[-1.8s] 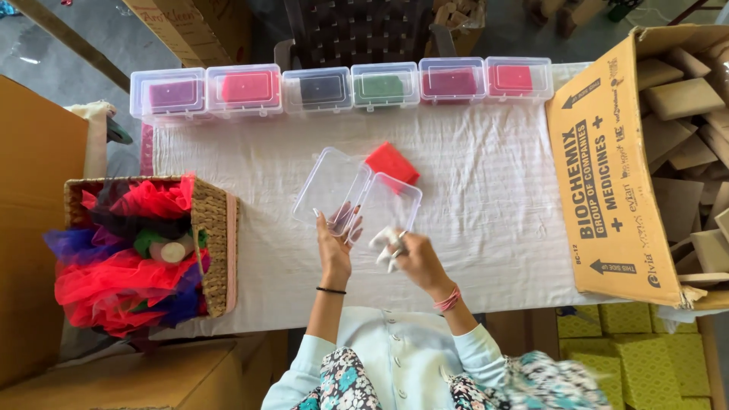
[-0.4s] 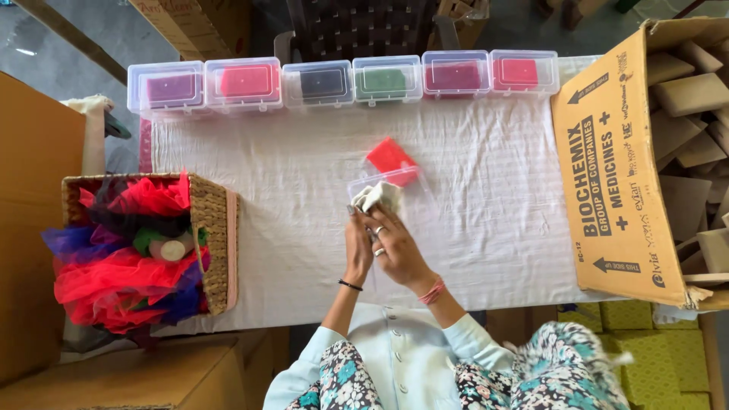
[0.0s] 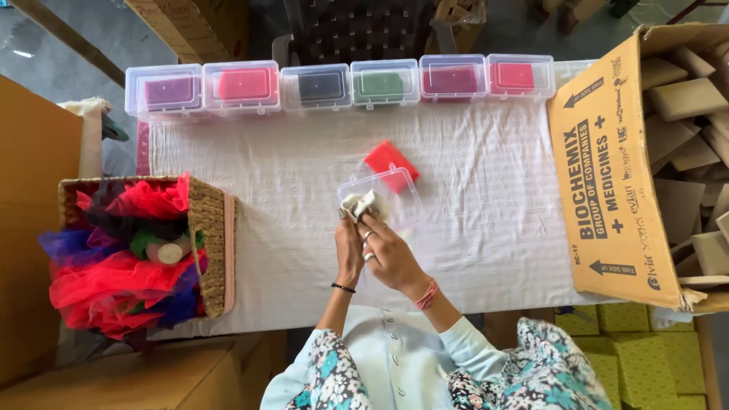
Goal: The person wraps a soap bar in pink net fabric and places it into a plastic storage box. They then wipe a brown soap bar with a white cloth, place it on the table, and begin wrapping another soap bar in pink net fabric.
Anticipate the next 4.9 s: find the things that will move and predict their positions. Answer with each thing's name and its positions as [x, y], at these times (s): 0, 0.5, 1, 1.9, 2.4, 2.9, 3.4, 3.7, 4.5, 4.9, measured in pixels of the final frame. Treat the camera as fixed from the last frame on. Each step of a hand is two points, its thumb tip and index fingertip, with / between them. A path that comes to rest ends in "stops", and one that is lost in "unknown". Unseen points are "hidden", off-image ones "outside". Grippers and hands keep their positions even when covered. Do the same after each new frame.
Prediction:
clear plastic hinged box: [378, 205] [362, 206] [357, 229] [357, 229] [357, 229] [357, 229] [370, 199] [383, 205] [387, 201] [378, 163]
soap bar wrapped in pink-red net: [391, 165] [391, 165] [391, 165] [395, 182] [365, 248] [360, 246] [375, 213] [384, 207] [387, 204] [377, 167]
white wiping cloth: [363, 207] [388, 209] [465, 194] [465, 181] stops
left hand: [339, 214]/[364, 213] [320, 210]/[348, 210] [323, 191]/[322, 192] [385, 181]/[375, 163] [349, 249]/[338, 237] [332, 252]/[315, 239] [340, 222]/[338, 214] [335, 213]/[345, 210] [367, 220]/[348, 205] [334, 234]/[308, 218]
right hand: [378, 237]/[366, 216] [399, 223]/[391, 213] [435, 196]/[441, 179] [415, 194]/[417, 176] [381, 247]/[385, 227] [389, 231]/[397, 213] [423, 170]/[405, 175] [419, 183]/[415, 177] [411, 207]/[422, 191] [409, 182]/[415, 175]

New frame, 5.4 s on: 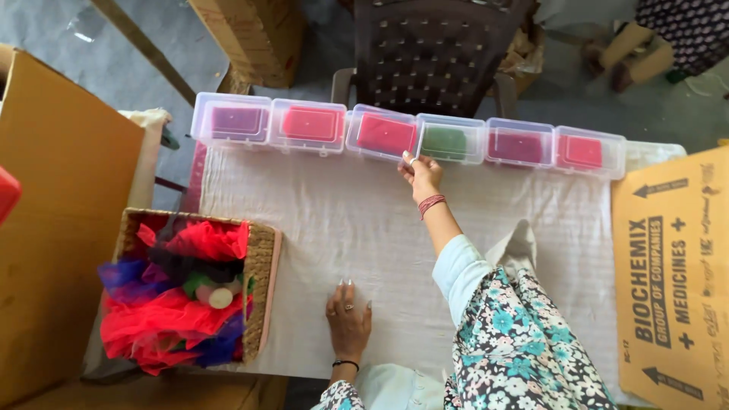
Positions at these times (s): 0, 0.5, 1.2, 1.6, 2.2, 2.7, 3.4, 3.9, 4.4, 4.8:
clear plastic hinged box: [383, 133] [383, 128] [452, 134] stops
soap bar wrapped in pink-red net: [385, 134] [383, 129] [452, 134] stops
right hand: [405, 155]/[413, 154] [409, 145]/[416, 142] [482, 152]/[484, 147] [487, 154]/[490, 151] [543, 277]/[547, 264] outside outside outside outside outside

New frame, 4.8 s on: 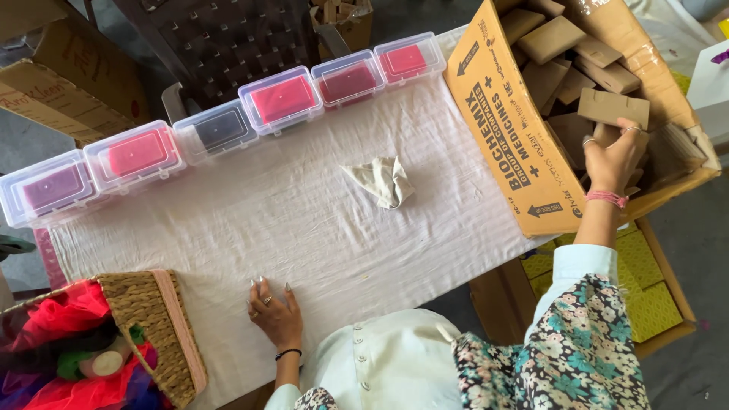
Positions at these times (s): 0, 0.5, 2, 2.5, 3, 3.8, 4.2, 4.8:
white wiping cloth: [380, 181] [380, 181] [381, 177] [319, 210] [299, 225] [321, 228] [316, 234] [325, 229]
brown soap bar: [613, 109] [615, 116] [305, 259] [335, 250] [310, 257] [306, 245] [301, 244] [309, 242]
brown soap bar: [615, 139] hidden [326, 259] stops
left hand: [286, 286]/[261, 279] [287, 287]/[262, 280] [283, 259]/[304, 242] [317, 237]/[332, 223] [297, 242]/[313, 224] [294, 246]/[311, 228] [285, 247]/[307, 230] [308, 244]/[293, 236]
right hand: [588, 139]/[621, 121] [599, 141]/[613, 117] [388, 209]/[383, 194] [333, 246]/[324, 222] [320, 255]/[304, 230] [333, 263]/[310, 238] [329, 264]/[306, 241] [332, 246]/[318, 231]

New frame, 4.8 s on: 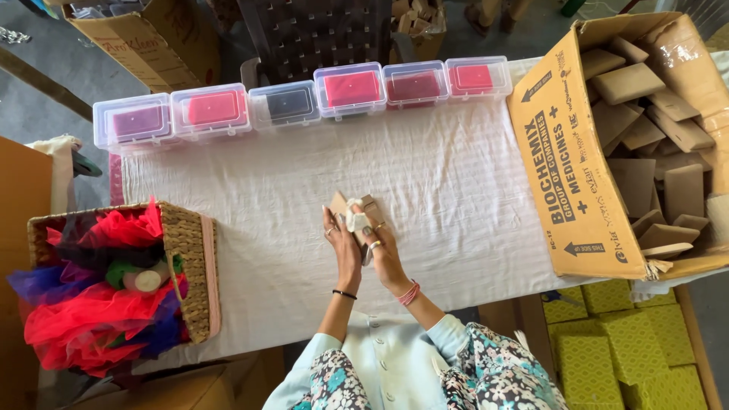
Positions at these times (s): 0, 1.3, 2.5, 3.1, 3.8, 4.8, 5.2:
white wiping cloth: [358, 219] [321, 227] [340, 204] [378, 170] [347, 193] [333, 210] [334, 204]
brown soap bar: [345, 221] [336, 196] [346, 195] [359, 203] [365, 198] [337, 203] [337, 196]
left hand: [343, 222]/[330, 213] [320, 201]/[343, 183] [328, 205]/[347, 190] [338, 203]/[353, 192] [340, 205]/[367, 194] [328, 213]/[345, 199] [323, 206]/[345, 192]
right hand: [368, 226]/[358, 210] [348, 227]/[323, 202] [328, 237]/[327, 207] [375, 193]/[371, 174] [355, 217]/[342, 192] [348, 228]/[343, 199] [347, 223]/[344, 192]

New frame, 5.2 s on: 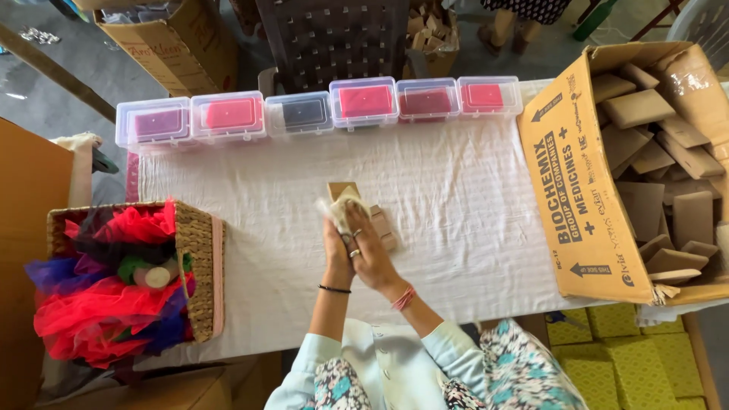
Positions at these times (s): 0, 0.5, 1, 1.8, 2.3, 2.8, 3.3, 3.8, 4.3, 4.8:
white wiping cloth: [341, 211] [376, 195] [340, 208] [348, 193] [385, 186] [368, 201] [344, 202] [352, 205] [349, 213] [369, 228]
brown soap bar: [344, 203] [356, 207] [344, 202] [352, 212] [356, 218] [357, 220] [363, 198] hidden hidden hidden
left hand: [330, 212]/[351, 199] [350, 208]/[328, 194] [337, 211]/[354, 198] [335, 215]/[353, 205] [348, 214]/[356, 213] [355, 217]/[347, 201] [348, 222]/[362, 205] [356, 223]/[371, 211] [343, 216]/[357, 204] [352, 224]/[363, 216]
right hand: [353, 230]/[352, 199] [376, 214]/[370, 200] [359, 234]/[353, 203] [357, 221]/[353, 193] [387, 208]/[381, 204] [380, 219]/[379, 200] [363, 217]/[361, 190] [361, 216]/[365, 184] [363, 234]/[360, 202] [383, 200]/[382, 199]

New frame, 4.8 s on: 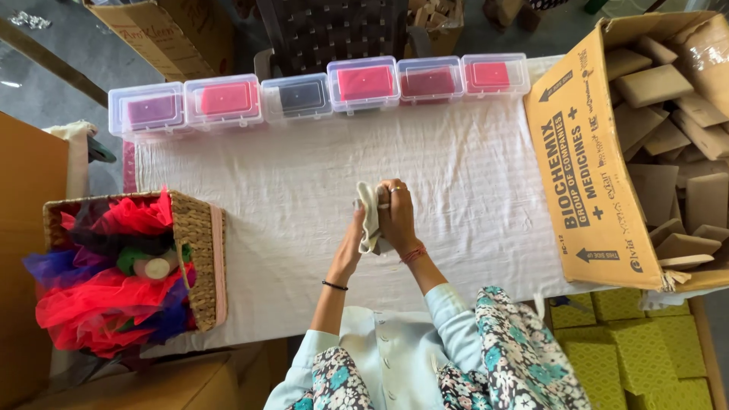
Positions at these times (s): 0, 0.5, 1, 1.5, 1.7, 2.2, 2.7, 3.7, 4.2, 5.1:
white wiping cloth: [368, 216] [346, 208] [354, 200] [378, 192] [385, 190] [394, 195] [359, 209] [358, 211] [355, 209] [337, 218]
brown soap bar: hidden hidden [360, 233] [373, 228] [382, 234] [377, 215] [345, 226] [341, 232] [343, 236] [327, 227]
left hand: [351, 213]/[363, 204] [325, 206]/[356, 198] [329, 208]/[368, 206] [356, 212]/[371, 227] [365, 217]/[372, 236] [363, 213]/[371, 213] [334, 212]/[344, 212] [322, 217]/[347, 210] [327, 207]/[356, 200] [311, 205]/[317, 190]
right hand: [382, 188]/[381, 187] [355, 229]/[348, 201] [375, 221]/[363, 206] [392, 202]/[388, 195] [403, 197]/[395, 190] [399, 204]/[391, 206] [374, 230]/[371, 227] [364, 237]/[364, 208] [343, 254]/[340, 221] [349, 256]/[344, 239]

